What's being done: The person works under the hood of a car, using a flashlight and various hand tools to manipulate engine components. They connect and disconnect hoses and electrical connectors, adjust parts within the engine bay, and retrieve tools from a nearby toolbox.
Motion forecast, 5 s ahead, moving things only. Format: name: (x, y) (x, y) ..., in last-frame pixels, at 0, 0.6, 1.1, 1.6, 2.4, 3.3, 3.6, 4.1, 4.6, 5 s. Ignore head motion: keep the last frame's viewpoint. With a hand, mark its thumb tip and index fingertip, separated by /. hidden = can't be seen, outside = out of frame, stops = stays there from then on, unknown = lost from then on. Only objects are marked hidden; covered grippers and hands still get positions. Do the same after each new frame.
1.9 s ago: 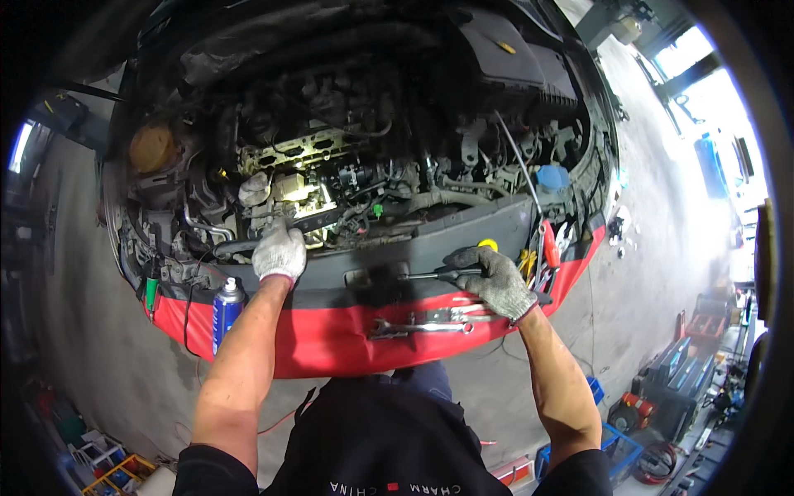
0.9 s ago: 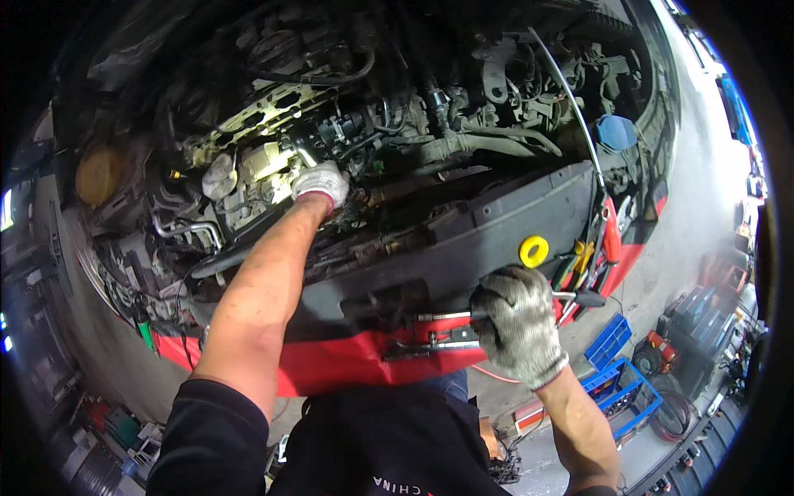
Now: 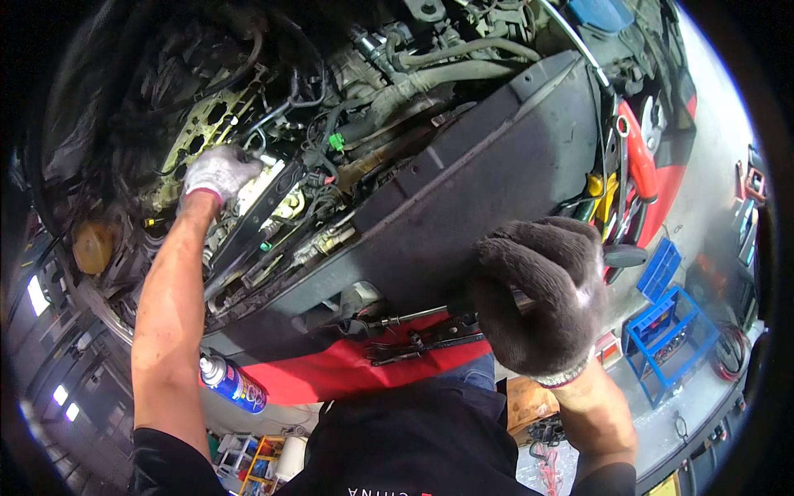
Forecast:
black-handled socket driver: (459, 306) (441, 309) stops
left hand: (260, 165)/(240, 166) (269, 163)/(249, 165) (248, 195)/(259, 191) (333, 150)/(338, 162) (334, 133)/(336, 150) (289, 140)/(284, 149) (287, 136)/(289, 142) (307, 136)/(292, 147) (313, 119)/(300, 133) (312, 122)/(294, 137)
right hand: (493, 282)/(494, 249) (511, 357)/(522, 335) (489, 364)/(485, 337) (453, 350)/(443, 306) (371, 104)/(329, 59) (433, 254)/(395, 198) (468, 250)/(432, 199) (490, 256)/(449, 204) (480, 272)/(431, 216) (540, 370)/(524, 338)

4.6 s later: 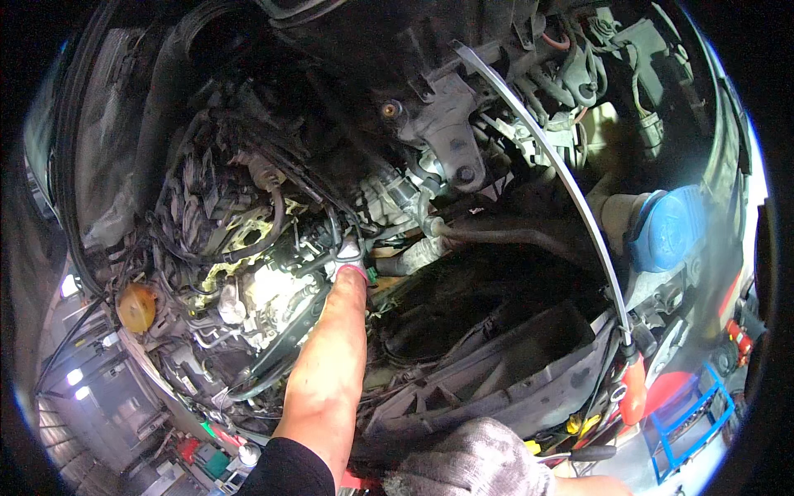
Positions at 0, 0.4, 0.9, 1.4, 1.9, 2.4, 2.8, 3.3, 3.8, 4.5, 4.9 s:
black-handled socket driver: (430, 472) (430, 472) (430, 472) (428, 493) (384, 302) (412, 304) (427, 304) (416, 302) hidden hidden hidden
left hand: (356, 226)/(344, 235) (355, 234)/(337, 241) (302, 330)/(307, 307) (290, 415)/(300, 399) (380, 319)/(389, 306) (381, 264)/(385, 265) (368, 287)/(366, 289) (379, 289)/(366, 266) (374, 288)/(365, 284) (410, 315)/(415, 305) (413, 310)/(416, 306)
right hand: outside/(406, 489) outside outside/(478, 484) outside/(462, 484) (405, 319)/(422, 287) (391, 287)/(401, 275) (433, 318)/(453, 307) (420, 317)/(450, 316) (386, 292)/(389, 281) (386, 289)/(404, 276) (385, 289)/(402, 274)

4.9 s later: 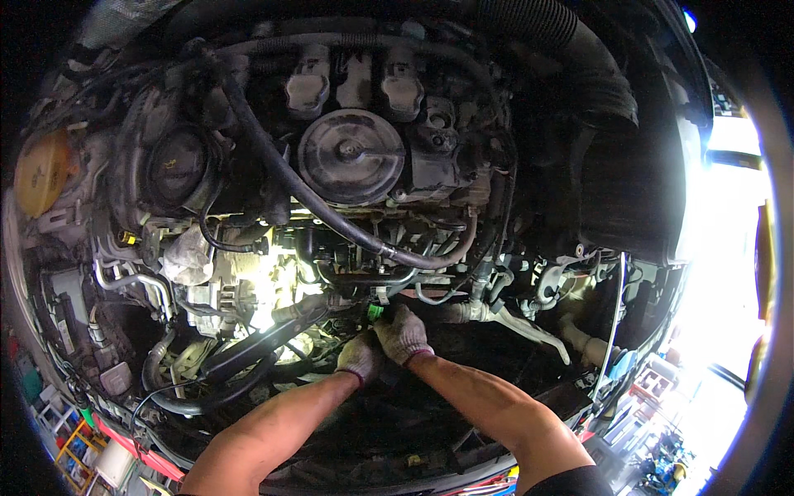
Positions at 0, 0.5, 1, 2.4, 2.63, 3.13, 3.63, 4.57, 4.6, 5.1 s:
left hand: (383, 346)/(379, 341) (388, 346)/(381, 336) (386, 344)/(377, 335) (387, 346)/(379, 336) (384, 345)/(380, 338) (385, 342)/(376, 333) (376, 340)/(373, 340) (373, 321)/(366, 318) (375, 320)/(368, 317) (382, 316)/(378, 315)
right hand: (373, 319)/(389, 310) (372, 318)/(391, 311) (373, 322)/(392, 314) (374, 322)/(387, 304) (376, 321)/(388, 304) (374, 330)/(384, 331) (372, 328)/(381, 324) (541, 448)/(559, 425) (535, 449)/(551, 428) (538, 454)/(551, 436)

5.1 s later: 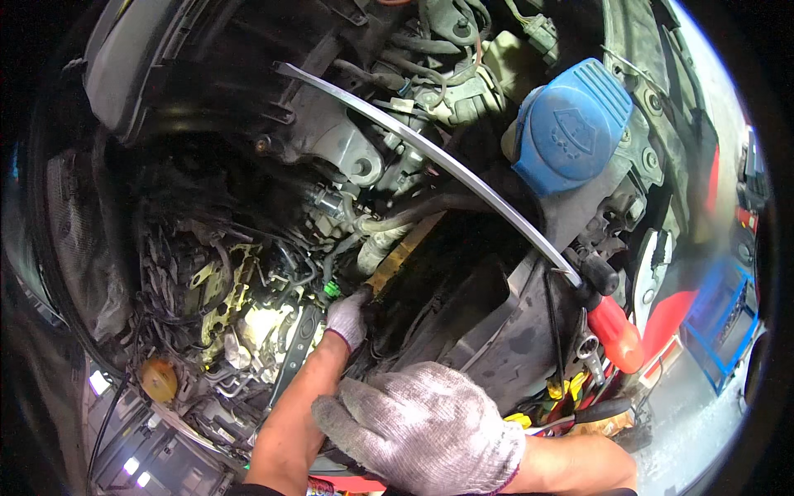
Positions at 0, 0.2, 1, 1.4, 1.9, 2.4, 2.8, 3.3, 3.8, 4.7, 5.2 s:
left hand: (366, 288)/(371, 287) (364, 295)/(368, 291) (369, 298)/(372, 295) (374, 289)/(361, 297) (371, 295)/(373, 294) (369, 286)/(374, 293) (374, 290)/(368, 296) (368, 296)/(372, 295) (371, 290)/(371, 293) (369, 287)/(367, 294) (375, 309)/(369, 301)
right hand: (363, 437)/(332, 415) (360, 435)/(330, 410) (371, 436)/(335, 391) (371, 440)/(331, 400) (375, 437)/(336, 400) (371, 435)/(340, 398) (372, 438)/(341, 397) (380, 439)/(347, 398) stops

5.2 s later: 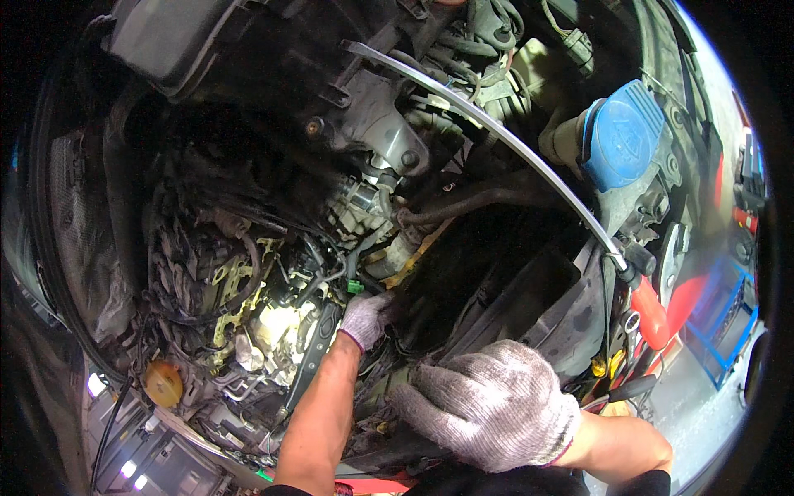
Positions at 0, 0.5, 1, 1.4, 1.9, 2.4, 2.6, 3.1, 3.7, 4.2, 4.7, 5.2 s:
black-handled ratchet wrench: (610, 396) (610, 396) (610, 396) (604, 404) (513, 393) (382, 360) (420, 305) (429, 293) (455, 248) (439, 262) (411, 270) (429, 256)
left hand: (398, 306)/(390, 297) (386, 286)/(380, 295) (383, 276)/(387, 282) (397, 276)/(396, 281) (402, 282)/(399, 285) (411, 275)/(400, 281) (412, 278)/(411, 283) (414, 277)/(414, 275) (421, 277)/(419, 274) (418, 272)/(416, 265) (421, 275)/(420, 273) (412, 274)/(414, 271)
right hand: (444, 426)/(408, 390) (435, 426)/(410, 394) (569, 465)/(562, 442) (617, 405)/(612, 383) (620, 441)/(604, 435) (415, 372)/(384, 337) (429, 307)/(440, 293) (437, 294)/(441, 286) (455, 254)/(452, 246) (441, 274)/(433, 255) (407, 284)/(390, 264) (427, 271)/(418, 249)

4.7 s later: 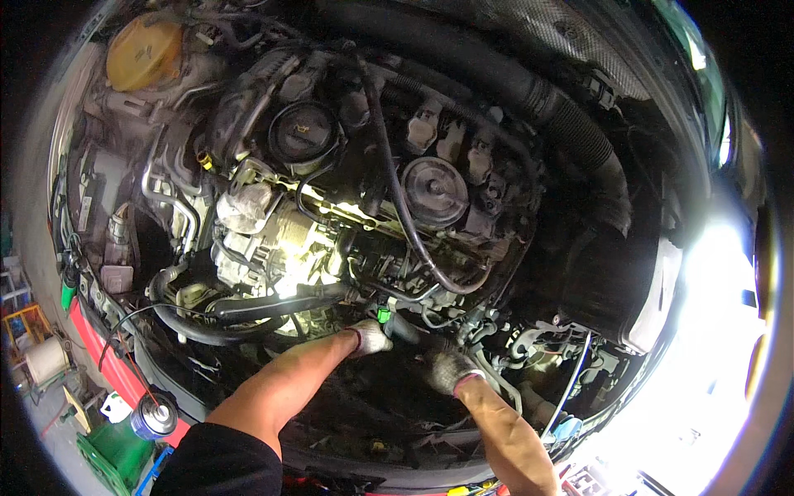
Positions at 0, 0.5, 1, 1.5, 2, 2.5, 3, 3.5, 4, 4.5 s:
black-handled ratchet wrench: (428, 358) (425, 356) (426, 359) (425, 353) (426, 354) (422, 364) (418, 372) (396, 365) (390, 359) (388, 358)
right hand: (412, 358)/(412, 335) (413, 360)/(417, 341) (415, 360)/(418, 341) (419, 356)/(423, 346) (420, 356)/(423, 344) (415, 361)/(416, 346) (411, 375)/(423, 375) (400, 365)/(408, 360) (391, 357)/(400, 357) (394, 358)/(403, 357)

